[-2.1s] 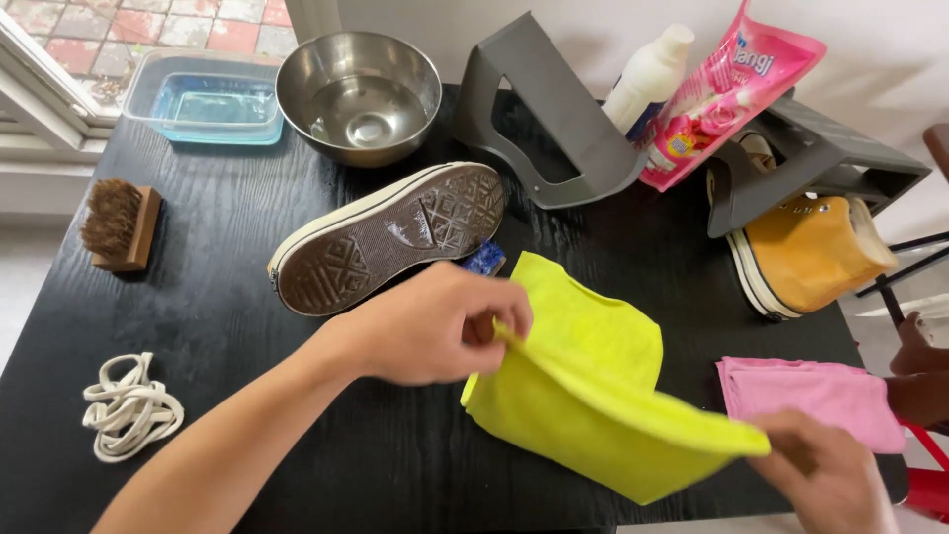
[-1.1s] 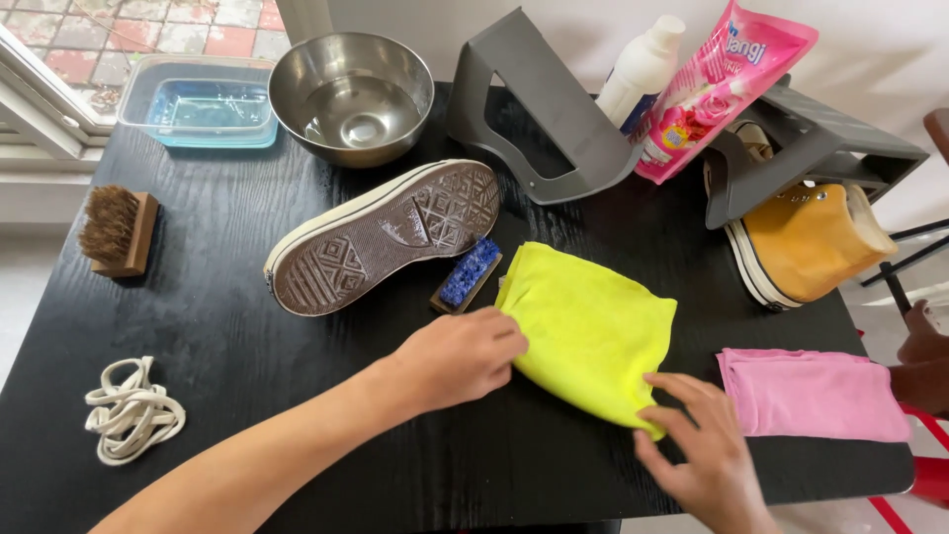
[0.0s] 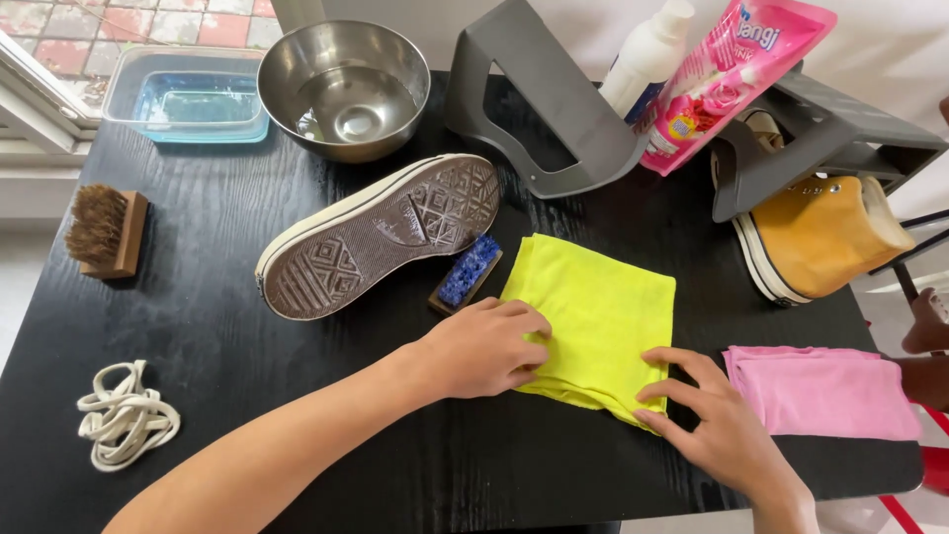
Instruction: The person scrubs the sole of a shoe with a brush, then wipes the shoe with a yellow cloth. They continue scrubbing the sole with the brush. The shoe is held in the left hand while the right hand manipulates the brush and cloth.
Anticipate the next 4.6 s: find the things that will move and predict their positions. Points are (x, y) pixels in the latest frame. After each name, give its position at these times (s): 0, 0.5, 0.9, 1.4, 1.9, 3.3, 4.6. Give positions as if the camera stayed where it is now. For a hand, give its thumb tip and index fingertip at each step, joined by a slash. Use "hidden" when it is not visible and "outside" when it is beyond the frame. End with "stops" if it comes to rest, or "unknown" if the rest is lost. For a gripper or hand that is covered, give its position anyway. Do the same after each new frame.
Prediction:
yellow cloth: (593, 326) (589, 335) (594, 332) (591, 317) (600, 333) (601, 371) (578, 312)
left hand: (532, 375)/(525, 368) (564, 257)/(590, 233) (572, 246)/(578, 239) (650, 401)/(639, 397) (569, 253)/(584, 236) (609, 452)/(600, 395) (520, 435)/(527, 337)
right hand: (640, 414)/(640, 412) (658, 312)/(681, 256) (672, 302)/(685, 280) (680, 291)/(689, 271) (681, 295)/(680, 288) (686, 447)/(692, 441) (556, 360)/(566, 300)

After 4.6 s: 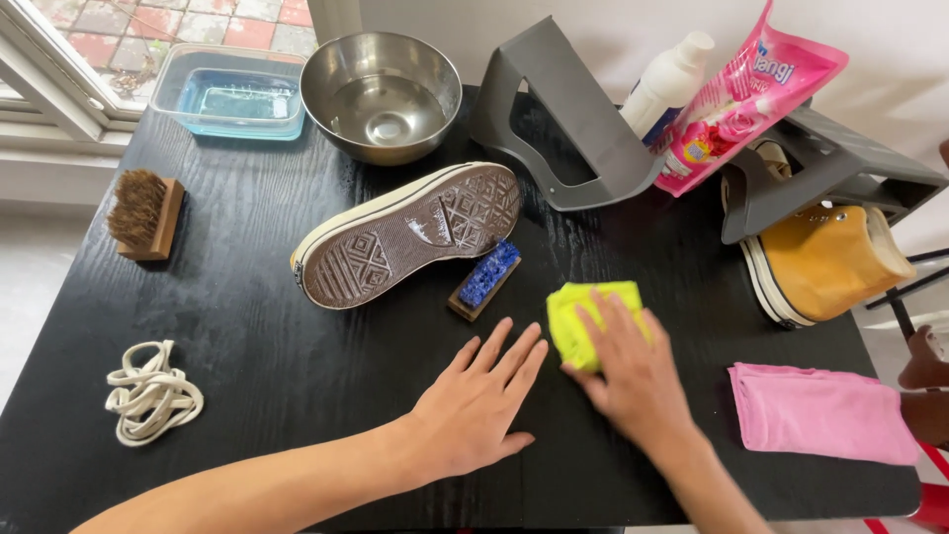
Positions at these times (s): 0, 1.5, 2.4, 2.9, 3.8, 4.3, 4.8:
yellow cloth: (593, 320) (670, 234) (678, 240) stops
yellow sneaker with brown sole: (408, 234) (408, 234) (413, 238) (431, 265) (392, 209) (408, 235) (430, 236)
wooden brush with blue bristles: (485, 280) (485, 280) (496, 280) (537, 250) (454, 201) (440, 232) (408, 244)
left hand: (529, 439)/(542, 343) (537, 431)/(546, 375) (328, 300)/(348, 213) (363, 288)/(389, 271) (388, 268)/(339, 183) (371, 277)/(346, 293) (387, 291)/(374, 295)
right hand: (567, 368)/(580, 309) (654, 261)/(675, 219) (487, 333)/(546, 225) (514, 293)/(579, 218) (438, 239)/(483, 191) (433, 268)/(443, 184) (369, 294)/(391, 207)

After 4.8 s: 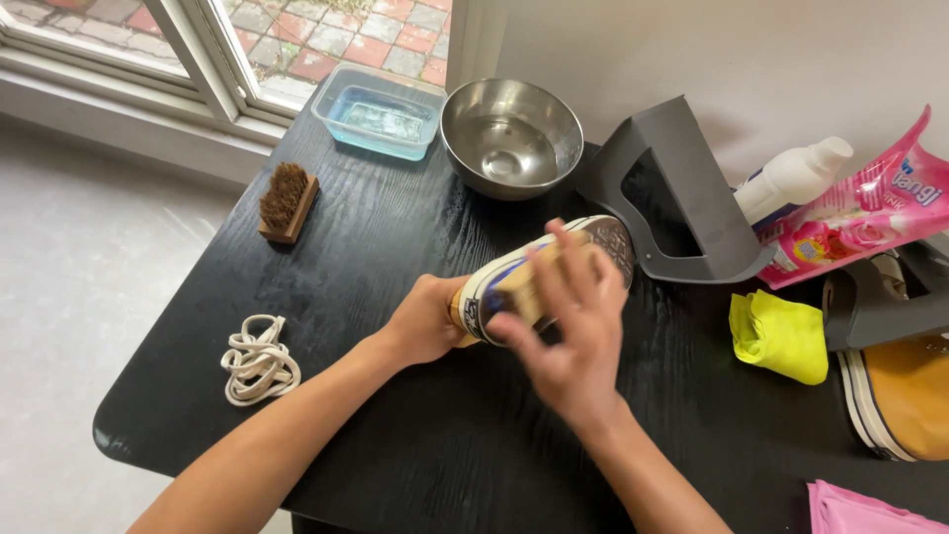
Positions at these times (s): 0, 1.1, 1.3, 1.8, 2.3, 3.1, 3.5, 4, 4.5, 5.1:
wooden brush with blue bristles: (534, 285) (510, 302) (570, 258) (534, 294) (541, 290) (531, 279) (562, 268) (602, 416) (658, 458) (591, 285)
left hand: (483, 319)/(472, 320) (466, 334)/(474, 324) (490, 332)/(492, 321) (459, 329)/(484, 325) (464, 329)/(481, 329) (484, 335)/(472, 326) (476, 321)/(467, 322) (459, 320)/(462, 320) (460, 321)/(463, 322) (462, 313)/(463, 316)
right hand: (483, 321)/(526, 248) (480, 373)/(489, 306) (541, 282)/(557, 231) (508, 338)/(522, 282) (493, 341)/(513, 289) (499, 331)/(508, 274) (530, 298)/(548, 251) (621, 429)/(601, 405) (652, 487)/(657, 473) (559, 329)/(584, 276)

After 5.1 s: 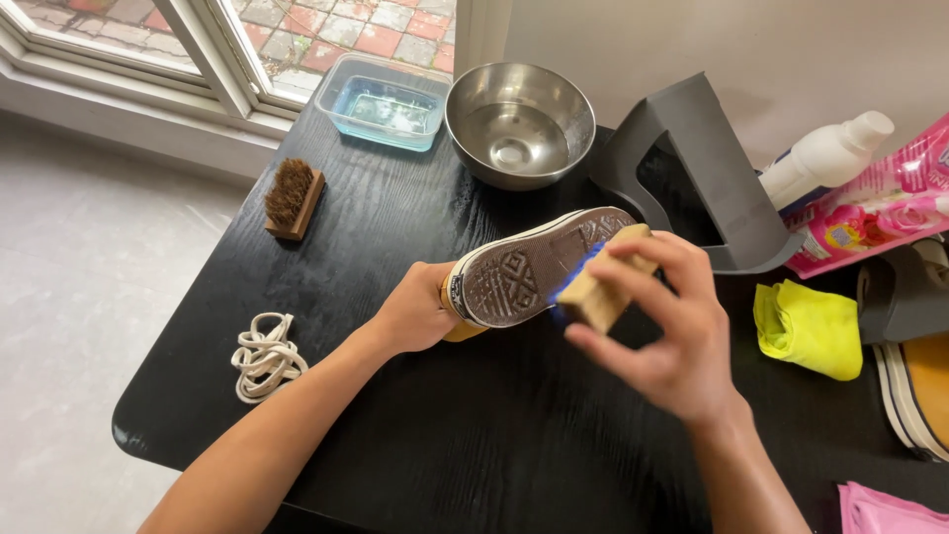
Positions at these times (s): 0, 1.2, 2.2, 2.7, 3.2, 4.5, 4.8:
yellow sneaker with brown sole: (538, 268) (550, 268) (554, 273) (537, 284) (551, 270) (543, 281) (535, 289)
wooden brush with blue bristles: (603, 279) (512, 311) (516, 302) (586, 243) (522, 312) (619, 242) (619, 245)
left hand: (471, 306)/(472, 310) (471, 324)/(477, 310) (477, 330)/(483, 322) (486, 323)/(482, 321) (479, 311)/(473, 311) (481, 314)/(461, 321) (467, 321)/(447, 324)
right hand: (569, 325)/(595, 269) (475, 369)/(502, 307) (497, 375)/(505, 304) (543, 274)/(578, 219) (478, 374)/(502, 316) (577, 269)/(622, 215) (581, 269)/(622, 218)

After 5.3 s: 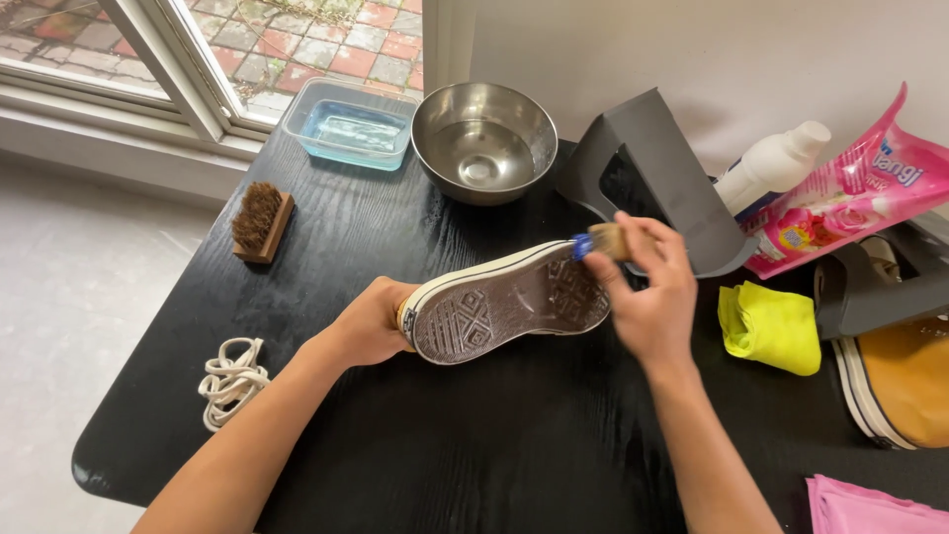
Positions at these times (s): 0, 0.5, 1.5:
wooden brush with blue bristles: (605, 242) (570, 264) (586, 256)
left hand: (431, 335)/(414, 335) (433, 330)/(408, 333) (428, 335)/(437, 321)
right hand: (588, 257)/(618, 215) (537, 289)/(570, 234) (544, 295)/(563, 254)

